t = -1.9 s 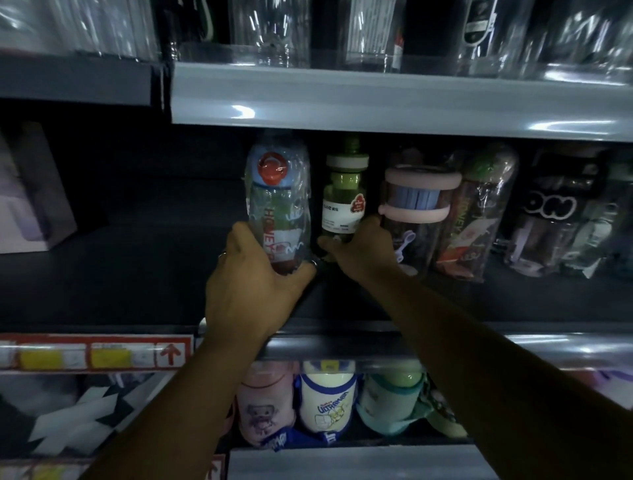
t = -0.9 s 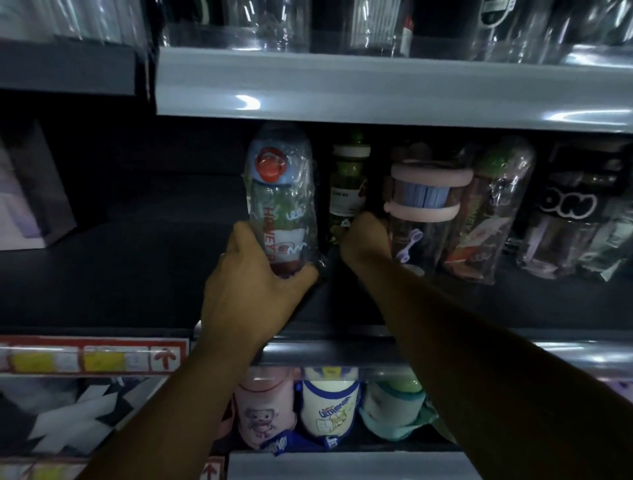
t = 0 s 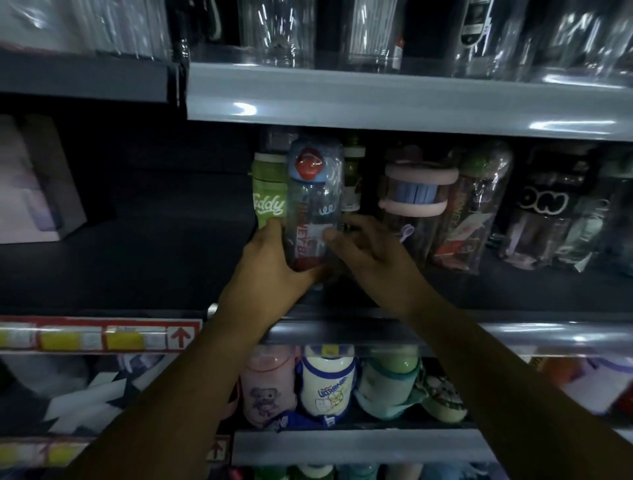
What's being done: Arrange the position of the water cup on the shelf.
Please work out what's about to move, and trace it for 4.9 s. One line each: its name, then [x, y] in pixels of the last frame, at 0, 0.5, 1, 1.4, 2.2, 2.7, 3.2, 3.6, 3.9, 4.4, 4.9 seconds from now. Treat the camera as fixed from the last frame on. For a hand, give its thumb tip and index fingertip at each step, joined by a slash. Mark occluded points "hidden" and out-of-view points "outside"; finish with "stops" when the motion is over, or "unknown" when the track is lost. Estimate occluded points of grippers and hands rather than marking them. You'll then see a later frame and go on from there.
blue-lidded bottle with red button: [315, 204] [349, 204] [348, 200] stops
green panda tumbler: [269, 196] [282, 198] [281, 206] stops
pink-rimmed clear cup with blue infuser: [415, 209] [415, 209] [415, 209] [415, 209] [415, 209] [421, 211] [414, 212] [409, 217] [389, 224] [373, 220] [380, 221]
clear bottle with dusty pink lid and band: hidden hidden hidden hidden hidden hidden hidden [417, 194] [417, 194] [417, 194] [402, 183]
left hand: [338, 269]/[301, 226] [297, 245]/[294, 239] [280, 238]/[257, 233] [280, 238]/[265, 237] [305, 245]/[297, 249] [432, 243]/[397, 233] [432, 246]/[392, 224] [426, 256]/[378, 241] [421, 260]/[361, 247] [400, 261]/[346, 242] [408, 260]/[354, 243]
right hand: [326, 231]/[328, 224] [332, 237]/[353, 217] [338, 223]/[353, 210] [336, 222]/[348, 226] [448, 268]/[456, 284] [460, 272]/[459, 288] [461, 273]/[459, 288] [462, 272]/[468, 289] [456, 275]/[464, 291] [403, 238]/[413, 232] [398, 221]/[404, 218]

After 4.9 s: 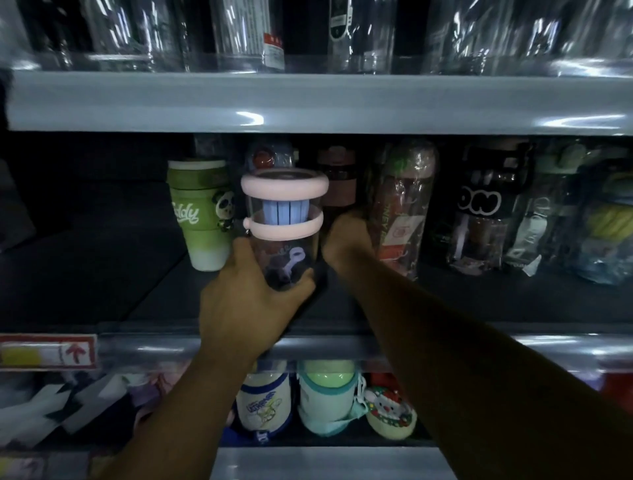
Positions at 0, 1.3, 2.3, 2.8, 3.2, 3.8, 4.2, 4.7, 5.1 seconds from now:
pink-rimmed clear cup with blue infuser: [285, 228] [319, 235] [331, 224] [324, 220] [325, 221] [402, 217] stops
clear bottle with dusty pink lid and band: [338, 186] [330, 154] [330, 154] [330, 154] [330, 154] [330, 154] [330, 154] [330, 154] hidden
pink Honey Baby bottle with green button: [402, 208] [402, 208] [402, 208] [402, 208] [402, 208] [402, 208] [401, 208] [415, 221] [359, 223]
left hand: [317, 268]/[265, 252] [328, 289]/[298, 264] [297, 277]/[292, 264] [295, 279]/[292, 284] [295, 279]/[292, 281] [304, 281]/[305, 281] [363, 264]/[357, 262] [397, 282]/[361, 237] [394, 280]/[341, 230]
right hand: [339, 226]/[349, 222] [289, 255]/[320, 227] [322, 242]/[349, 208] [319, 238]/[350, 211] [319, 238]/[351, 217] [397, 258]/[423, 236] [381, 243]/[420, 226] [405, 271]/[418, 280] [367, 254]/[358, 265]

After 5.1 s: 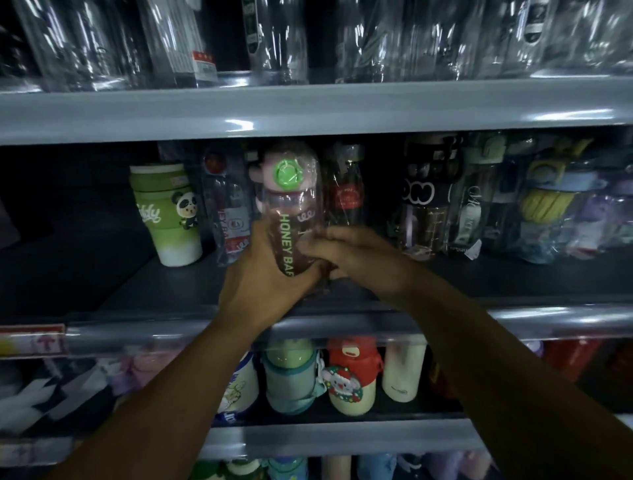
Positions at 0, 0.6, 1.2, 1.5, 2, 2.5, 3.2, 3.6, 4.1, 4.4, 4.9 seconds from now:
grey-lidded clear bottle with red and white label: [345, 188] [343, 192] [353, 203] [354, 205] [346, 206] [357, 207] [359, 210] [358, 211] [357, 208] [353, 202] [346, 192]
left hand: [327, 265]/[284, 223] [315, 258]/[271, 229] [317, 257]/[272, 227] [316, 256]/[271, 224] [316, 256]/[273, 226] stops
right hand: [299, 243]/[296, 253] [326, 223]/[349, 212] [327, 236]/[374, 210] [337, 243]/[362, 219] [311, 235]/[357, 215] [326, 237]/[374, 217] [331, 251]/[366, 224] [332, 257]/[358, 238] [336, 250]/[363, 226] [335, 239]/[358, 219] [331, 224]/[348, 209]

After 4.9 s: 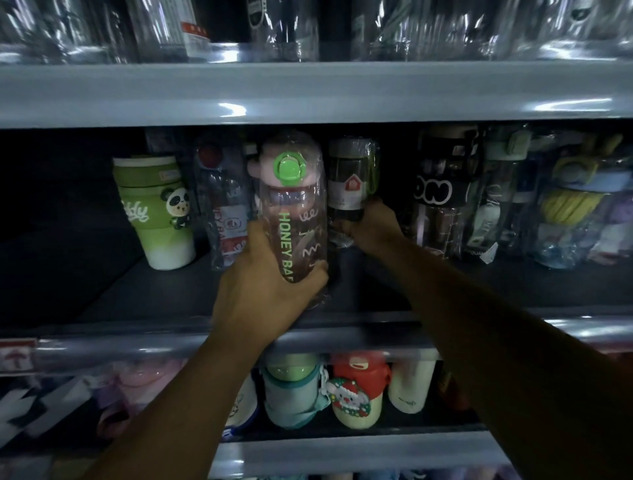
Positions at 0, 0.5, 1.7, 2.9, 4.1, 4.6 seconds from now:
pink Honey Baby bottle with green button: [293, 214] [294, 215] [373, 208] [356, 198] [364, 197] [364, 197]
grey-lidded clear bottle with red and white label: [351, 189] [349, 188] [337, 187] hidden hidden hidden
left hand: [324, 263]/[278, 226] [325, 263]/[280, 225] [321, 275]/[313, 258] [309, 279]/[309, 289] [335, 273]/[324, 271] [433, 272]/[410, 275]
right hand: [335, 224]/[352, 207] [339, 219]/[349, 207] [348, 224]/[381, 206] [341, 247]/[372, 232] [488, 271]/[487, 280] [490, 272]/[486, 283]

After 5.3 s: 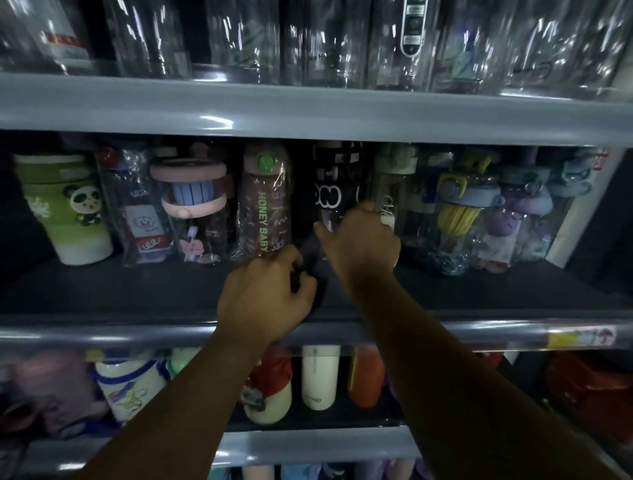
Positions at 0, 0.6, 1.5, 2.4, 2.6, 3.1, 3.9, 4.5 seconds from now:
black-sleeved bottle with white lettering: [337, 197] [322, 209] [264, 214] [250, 212] stops
dark teal bottle: hidden hidden [336, 195] [331, 197] [332, 207] [334, 215] [328, 201] [325, 196]
left hand: [307, 271]/[301, 264] [330, 277]/[303, 234] [292, 262]/[239, 235] [282, 262]/[232, 231] stops
right hand: [320, 218]/[364, 210] [293, 244]/[329, 231] [310, 233]/[340, 220] [312, 215]/[344, 214] [309, 238]/[347, 223] [316, 253]/[339, 225] [314, 231]/[336, 226] [316, 225]/[338, 221]

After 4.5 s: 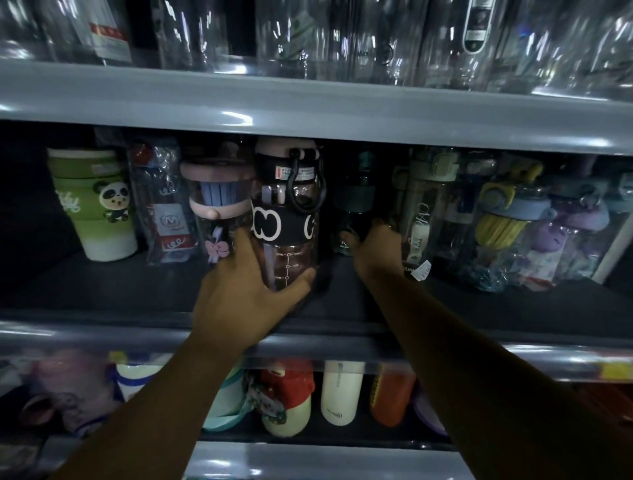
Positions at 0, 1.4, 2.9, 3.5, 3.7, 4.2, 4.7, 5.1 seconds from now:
black-sleeved bottle with white lettering: [287, 218] [360, 219] [387, 206] stops
clear bottle with mint green lid: [424, 209] [424, 209] [429, 215] [424, 219] [429, 224] [366, 227] [356, 223] [354, 222]
clear bottle with beige eared lid: hidden hidden hidden hidden hidden [437, 204] [420, 200] [416, 197]
left hand: [313, 273]/[264, 237] [314, 279]/[295, 262] [311, 280]/[306, 281] [386, 258]/[385, 249] [420, 247]/[394, 234] [397, 261]/[359, 239] [386, 263]/[343, 232] [385, 262]/[341, 234]
right hand: [344, 231]/[366, 227] [339, 240]/[362, 215] [420, 251]/[434, 239] [403, 250]/[427, 237] [411, 264]/[432, 247] [404, 287]/[398, 254] [395, 225]/[405, 229] [394, 223]/[404, 234]

